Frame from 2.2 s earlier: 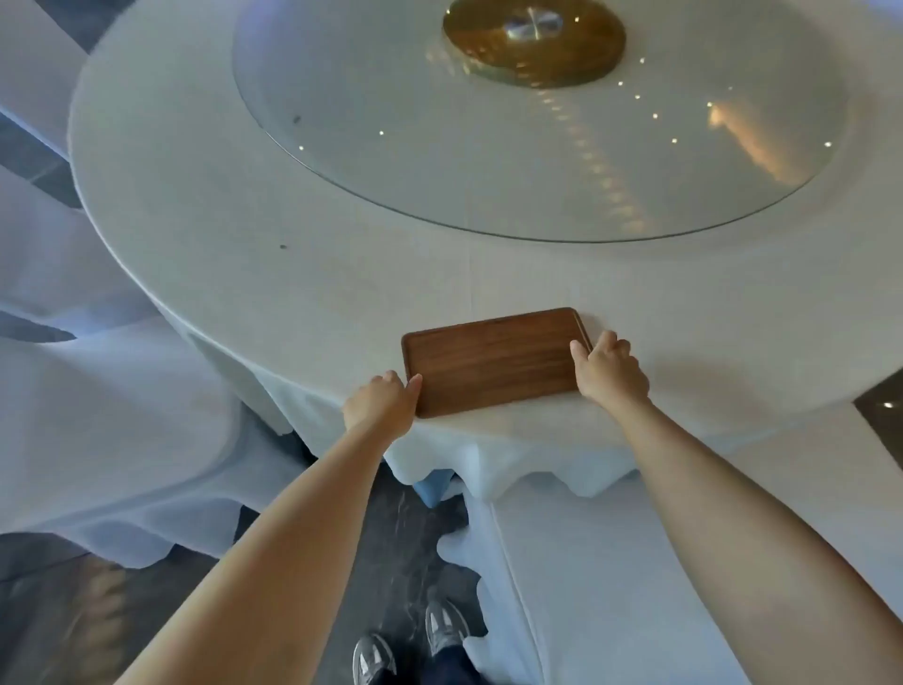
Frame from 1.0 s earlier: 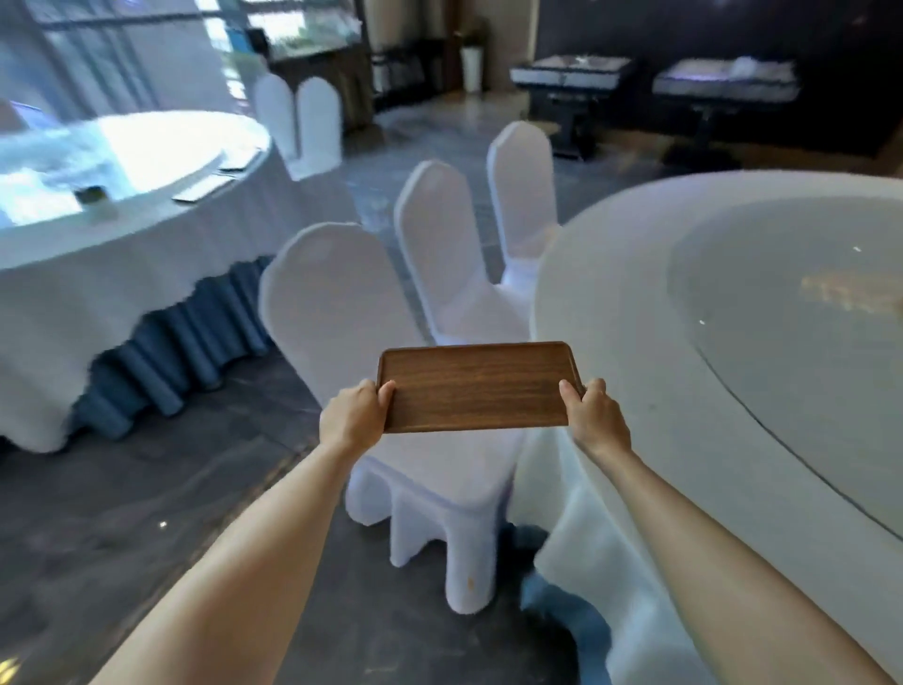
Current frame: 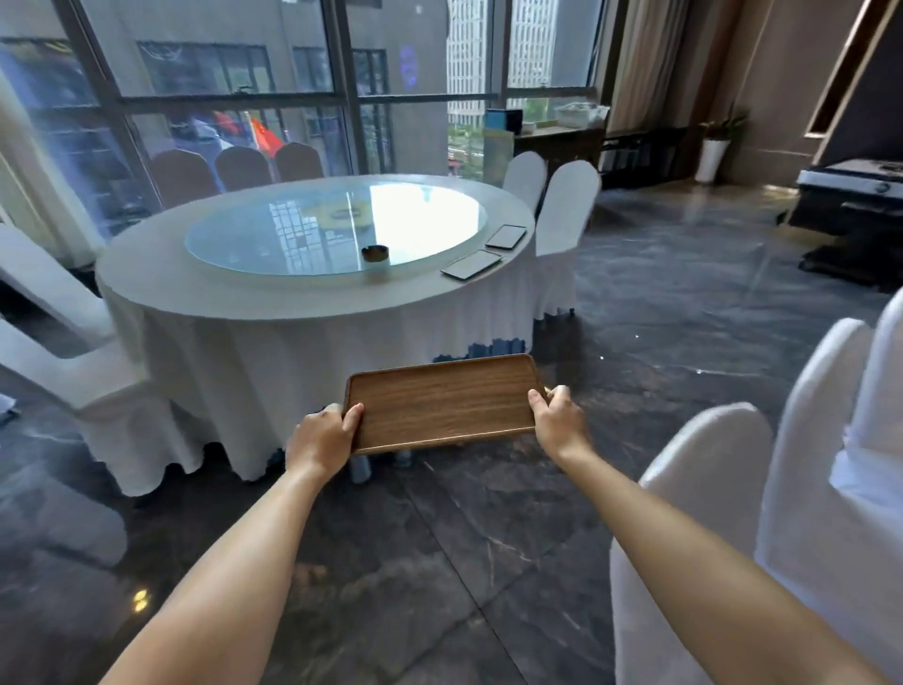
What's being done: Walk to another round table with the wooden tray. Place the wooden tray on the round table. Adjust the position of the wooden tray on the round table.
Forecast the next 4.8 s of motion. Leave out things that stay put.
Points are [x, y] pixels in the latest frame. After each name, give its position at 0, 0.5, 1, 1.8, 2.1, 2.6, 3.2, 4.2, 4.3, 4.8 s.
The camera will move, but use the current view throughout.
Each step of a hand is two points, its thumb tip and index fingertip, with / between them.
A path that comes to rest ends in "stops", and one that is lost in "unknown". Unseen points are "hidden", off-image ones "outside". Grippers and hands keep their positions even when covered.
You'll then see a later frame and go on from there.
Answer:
brown wooden tray: [444, 403] [445, 274] [449, 239] [481, 239] [476, 251] [474, 259] [477, 251] [484, 247] stops
left hand: [355, 402]/[340, 433] [390, 276]/[383, 295] [411, 239]/[404, 254] [448, 255]/[445, 268] [447, 267]/[446, 281] [448, 274]/[448, 287] [447, 263]/[451, 271] [497, 245]/[494, 259] [496, 246]/[493, 260] [489, 243]/[489, 256]
right hand: [533, 389]/[542, 403] [504, 274]/[509, 288] [495, 238]/[499, 250] [505, 234]/[508, 243] [496, 246]/[501, 252] [494, 253]/[498, 258] [494, 243]/[497, 246] [520, 225]/[523, 229] stops

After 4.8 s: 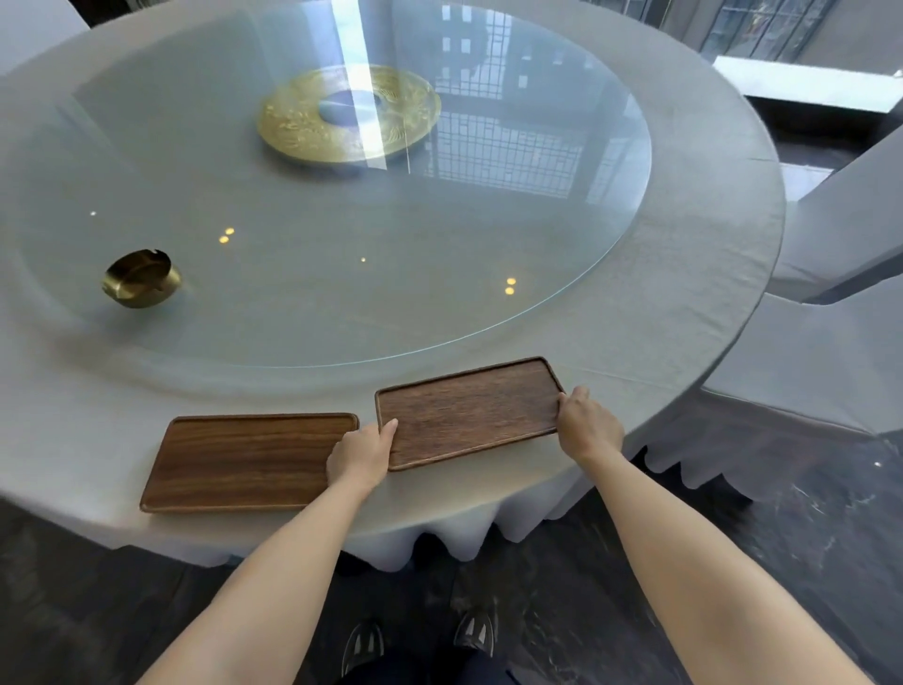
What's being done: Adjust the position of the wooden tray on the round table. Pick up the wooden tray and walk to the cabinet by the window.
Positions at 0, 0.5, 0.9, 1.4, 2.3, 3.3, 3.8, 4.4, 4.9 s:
dark wooden tray: [470, 412] [302, 426] [251, 454] [251, 460] [261, 453] [802, 508] outside outside outside
left hand: [389, 414]/[373, 441] [197, 427]/[191, 455] [156, 445]/[149, 464] [159, 448]/[154, 474] [186, 436]/[167, 477] [707, 418]/[658, 448] outside outside outside
right hand: [566, 390]/[575, 408] [411, 415]/[413, 431] [349, 449]/[353, 469] [352, 461]/[355, 478] [341, 444]/[355, 474] outside outside outside outside

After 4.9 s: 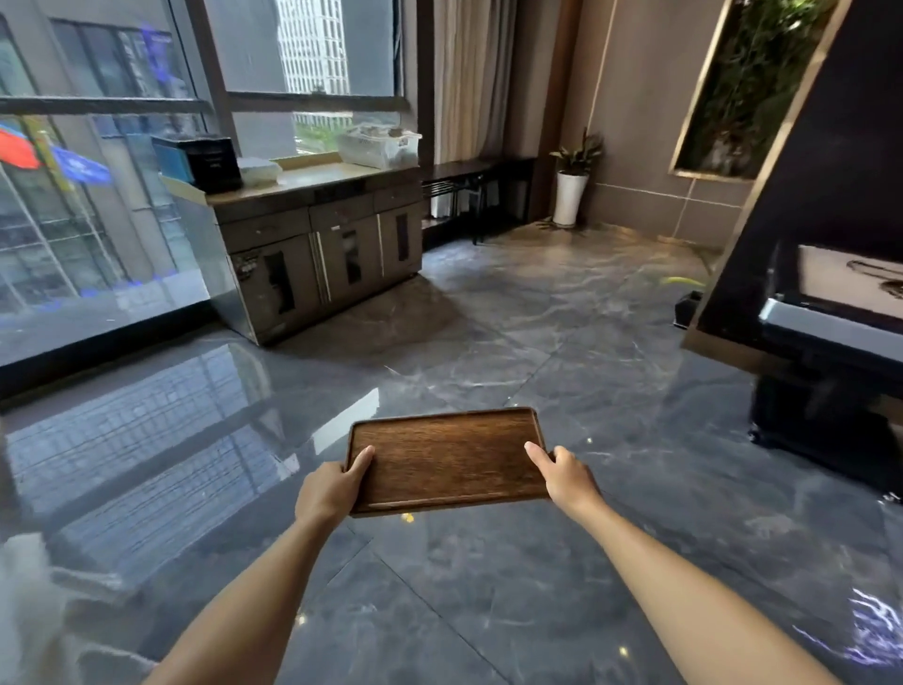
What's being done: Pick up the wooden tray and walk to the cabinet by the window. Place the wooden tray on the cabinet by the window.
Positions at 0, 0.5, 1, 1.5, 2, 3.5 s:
dark wooden tray: [447, 459] [426, 308] [388, 251] [359, 210] [347, 181] [305, 167]
left hand: [369, 447]/[350, 494] [380, 307]/[378, 332] [354, 251]/[352, 269] [331, 210]/[331, 223] [323, 181]/[323, 191] [289, 168]/[288, 179]
right hand: [529, 442]/[548, 474] [471, 293]/[480, 307] [420, 242]/[428, 250] [383, 203]/[389, 209] [367, 176]/[371, 182] [319, 162]/[325, 165]

